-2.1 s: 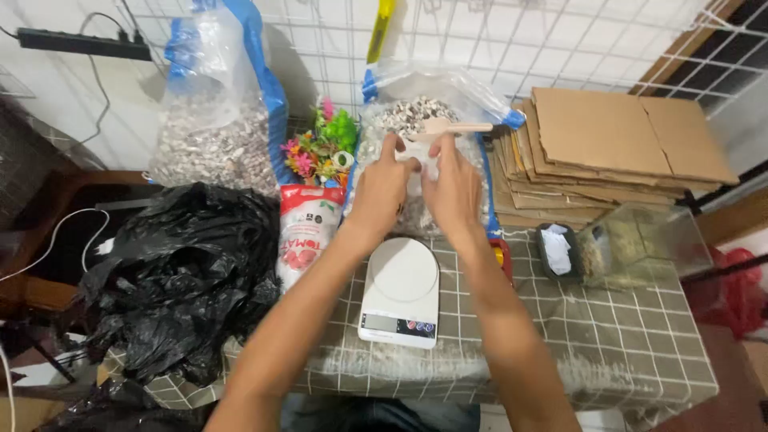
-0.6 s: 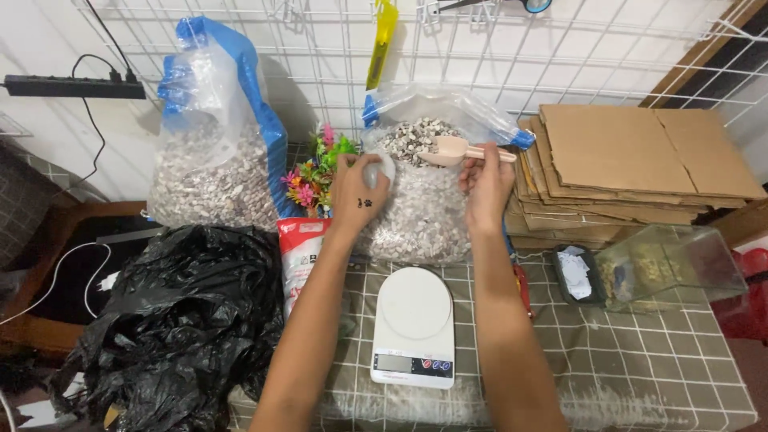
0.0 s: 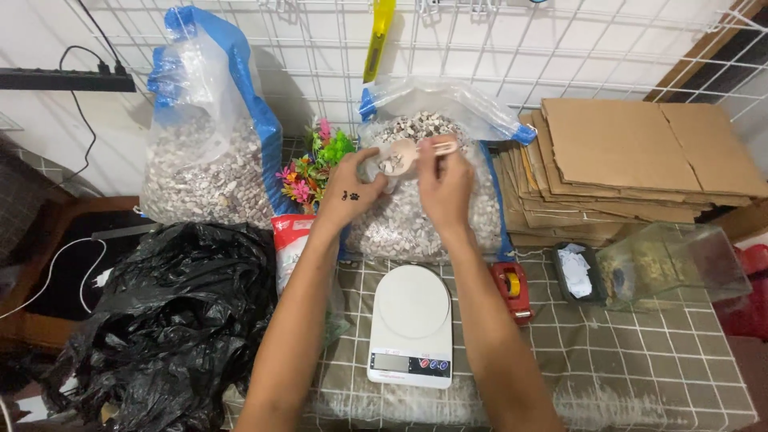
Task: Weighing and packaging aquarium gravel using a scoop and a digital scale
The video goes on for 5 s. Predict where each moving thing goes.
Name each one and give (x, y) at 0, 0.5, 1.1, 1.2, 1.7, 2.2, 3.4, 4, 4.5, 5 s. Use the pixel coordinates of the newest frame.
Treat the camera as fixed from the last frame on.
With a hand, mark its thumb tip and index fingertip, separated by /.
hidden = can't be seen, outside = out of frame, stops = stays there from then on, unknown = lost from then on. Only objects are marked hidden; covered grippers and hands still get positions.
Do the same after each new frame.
pale pink plastic scoop: (409, 154) (422, 138) (448, 145) (447, 144) (443, 147) (454, 142) (394, 140) (460, 147) (449, 146) (436, 143)
left hand: (384, 176)/(379, 152) (382, 163)/(373, 144) (365, 149)/(375, 138) (363, 153)/(373, 143) (362, 149)/(368, 139) (372, 154)/(376, 138) stops
right hand: (424, 144)/(420, 151) (430, 135)/(426, 136) (456, 145)/(452, 147) (453, 147)/(448, 146) (448, 151)/(449, 155) (469, 137)/(470, 143) (394, 151)/(400, 151) (474, 142)/(479, 145) (457, 148)/(461, 151) (451, 141)/(453, 143)

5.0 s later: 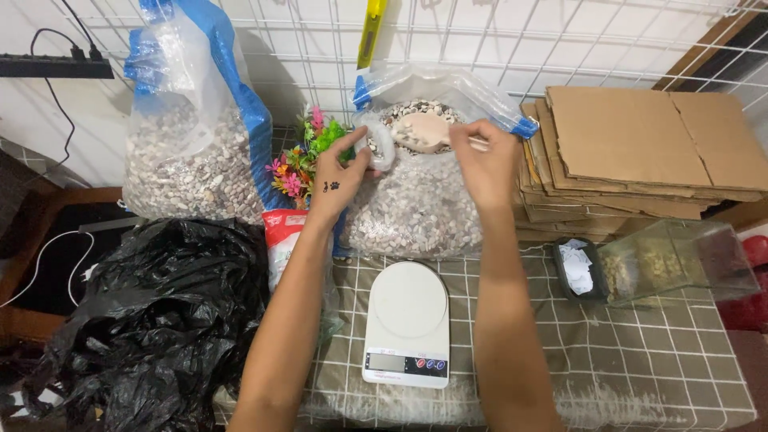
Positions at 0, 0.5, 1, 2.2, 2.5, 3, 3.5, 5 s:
pale pink plastic scoop: (433, 133) (400, 137) (394, 130) (433, 135) (434, 135) (441, 137) (446, 129) (398, 132)
right hand: (449, 132)/(451, 134) (408, 136)/(412, 138) (400, 138)/(406, 139) (443, 139)/(446, 142) (442, 140)/(444, 138) (457, 139)/(450, 140) (464, 127)/(456, 136) (407, 137)/(410, 137)

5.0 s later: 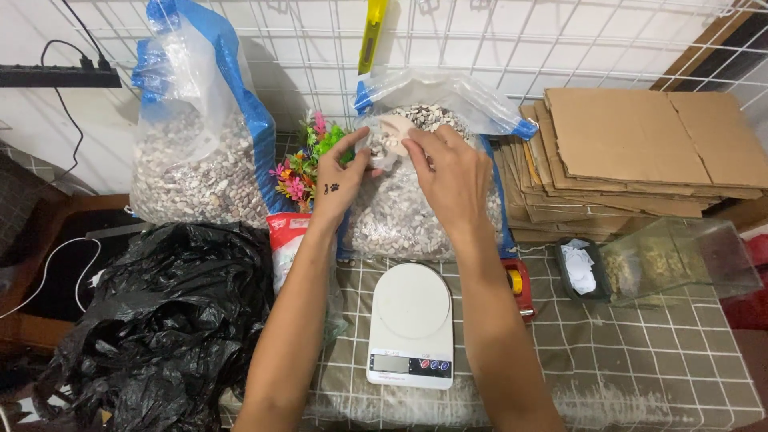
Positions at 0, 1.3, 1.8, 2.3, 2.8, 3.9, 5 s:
pale pink plastic scoop: (398, 134) (448, 131) (403, 139) (397, 133) (473, 136) (460, 136) (455, 127)
right hand: (407, 139)/(410, 139) (460, 129)/(457, 139) (409, 144)/(417, 141) (405, 140)/(413, 132) (485, 136)/(492, 137) (454, 141)/(456, 141) (474, 125)/(472, 132)

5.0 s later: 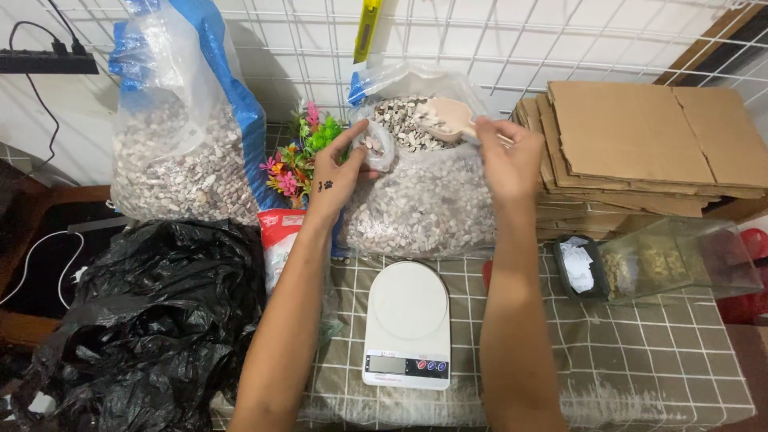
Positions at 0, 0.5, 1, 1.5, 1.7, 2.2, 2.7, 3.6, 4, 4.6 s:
pale pink plastic scoop: (455, 121) (407, 139) (399, 135) (397, 129) (396, 128) (389, 121) (386, 122) (424, 133) (438, 123) (395, 124)
right hand: (475, 120)/(472, 127) (419, 134)/(419, 141) (411, 138)/(410, 139) (405, 141)/(406, 135) (403, 141)/(404, 133) (394, 140)/(398, 126) (395, 141)/(397, 127) (431, 140)/(432, 141) (445, 132)/(444, 136) (404, 139)/(405, 127)

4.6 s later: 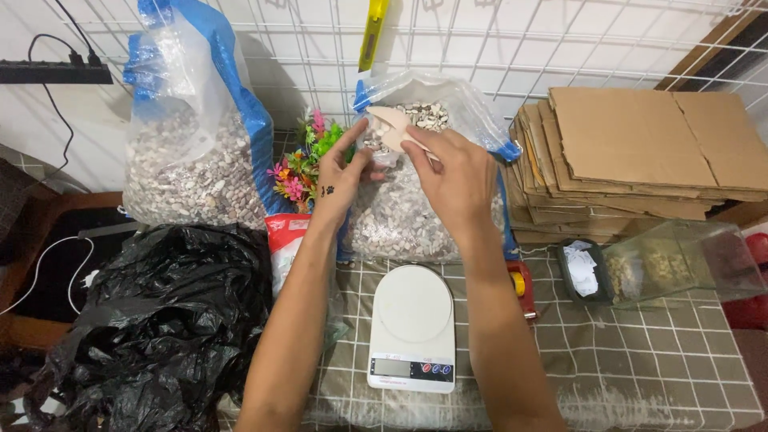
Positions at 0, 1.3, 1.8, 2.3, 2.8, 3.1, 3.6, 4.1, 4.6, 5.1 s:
pale pink plastic scoop: (397, 130) (444, 136) (412, 134) (446, 130) (443, 136) (427, 186) (439, 146) (406, 140) (459, 156) (432, 145)
right hand: (406, 144)/(407, 132) (456, 136)/(457, 133) (415, 141)/(417, 131) (453, 134)/(457, 127) (444, 153)/(451, 139) (446, 174)/(448, 175) (456, 139)/(458, 147) (418, 149)/(414, 148) (462, 156)/(467, 151) (447, 156)/(443, 149)

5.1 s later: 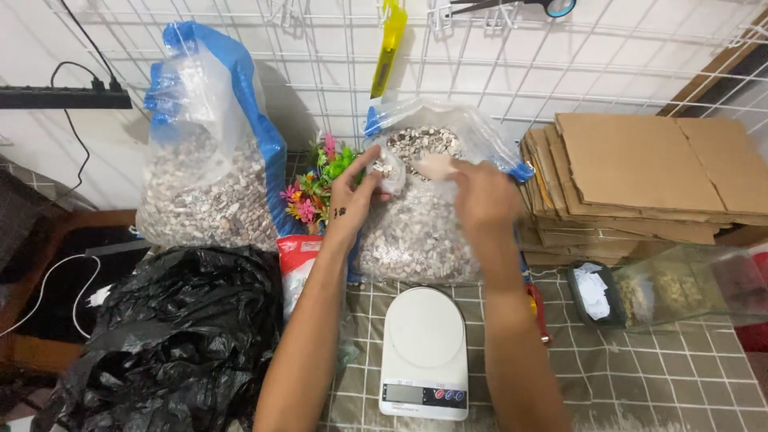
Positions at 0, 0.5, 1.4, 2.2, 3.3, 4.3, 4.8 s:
pale pink plastic scoop: (442, 167) (449, 170) (460, 155) (418, 157) (442, 148) (453, 160) (453, 160)
left hand: (376, 172)/(376, 147) (376, 171)/(376, 145) (381, 179)/(380, 140) (379, 174)/(371, 139) (377, 177)/(374, 141) (388, 175)/(380, 156) (380, 179)/(382, 170)
right hand: (456, 178)/(452, 170) (467, 185)/(450, 174) (468, 168)/(469, 143) (433, 175)/(415, 167) (454, 164)/(451, 144) (414, 171)/(406, 156) (392, 178)/(398, 154)

